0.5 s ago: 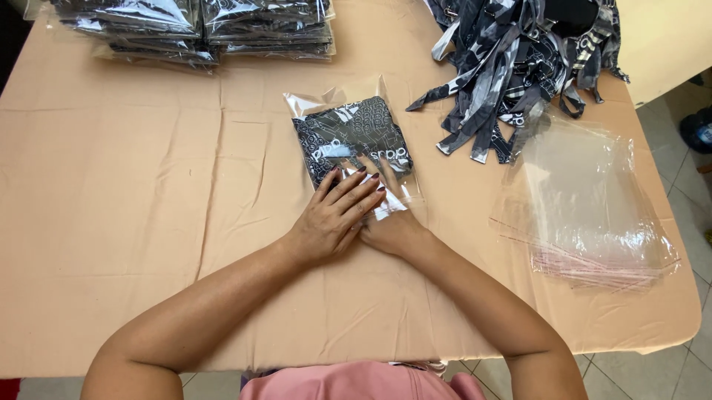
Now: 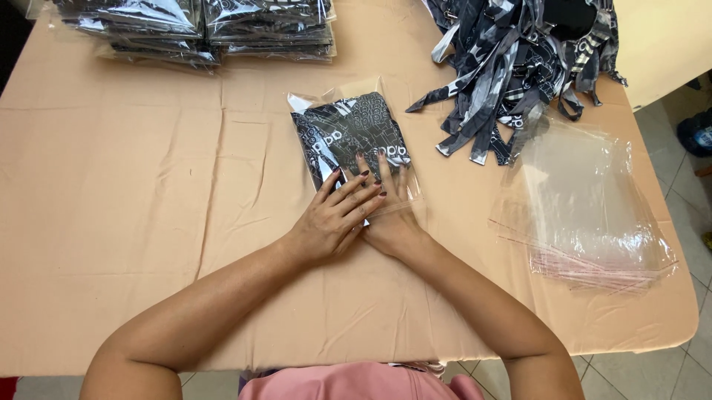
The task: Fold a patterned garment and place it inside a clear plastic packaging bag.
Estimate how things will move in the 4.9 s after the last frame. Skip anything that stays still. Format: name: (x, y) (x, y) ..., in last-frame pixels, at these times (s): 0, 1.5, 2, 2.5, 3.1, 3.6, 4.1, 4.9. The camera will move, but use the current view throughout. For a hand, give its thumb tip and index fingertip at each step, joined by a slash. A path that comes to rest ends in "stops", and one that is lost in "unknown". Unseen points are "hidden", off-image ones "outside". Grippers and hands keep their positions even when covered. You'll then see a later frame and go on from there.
folded black patterned garment: (349, 138) (364, 149) (358, 145) (358, 145) (358, 145) (357, 140) stops
clear plastic packaging bag: (355, 153) (368, 170) (364, 167) (364, 167) (364, 167) (362, 162) (356, 156) (357, 143)
left hand: (364, 221)/(384, 197) (362, 129)/(360, 101) (364, 142)/(353, 113) (363, 144)/(352, 116) (353, 133)/(343, 101) (308, 191)/(307, 198) (304, 194)/(301, 193) (296, 196)/(302, 190)
right hand: (357, 217)/(343, 173) (385, 135)/(386, 101) (372, 145)/(378, 116) (369, 147)/(376, 121) (390, 137)/(393, 110) (424, 185)/(422, 190) (419, 184)/(418, 185) (422, 183)/(419, 182)

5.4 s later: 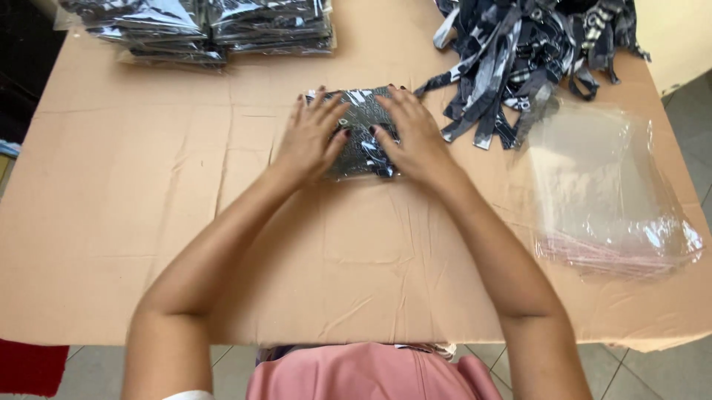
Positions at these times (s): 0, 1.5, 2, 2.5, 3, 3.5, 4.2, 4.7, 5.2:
folded black patterned garment: (354, 132) (358, 130) (358, 130) (358, 130) (362, 134) (330, 128) (151, 119) (147, 107) (150, 90)
clear plastic packaging bag: (355, 134) (359, 132) (359, 132) (359, 132) (364, 135) (331, 130) (152, 120) (148, 108) (151, 91)
left hand: (346, 132)/(350, 106) (358, 138)/(354, 108) (358, 137)/(354, 109) (361, 134)/(355, 108) (355, 190)/(383, 150) (313, 160)/(338, 148) (131, 168)/(161, 127) (121, 151)/(158, 113) (127, 127)/(161, 95)
right hand: (378, 129)/(379, 100) (365, 137)/(366, 109) (365, 136)/(367, 110) (388, 140)/(393, 102) (431, 150)/(431, 132) (433, 147)/(429, 136) (435, 146)/(425, 141) stops

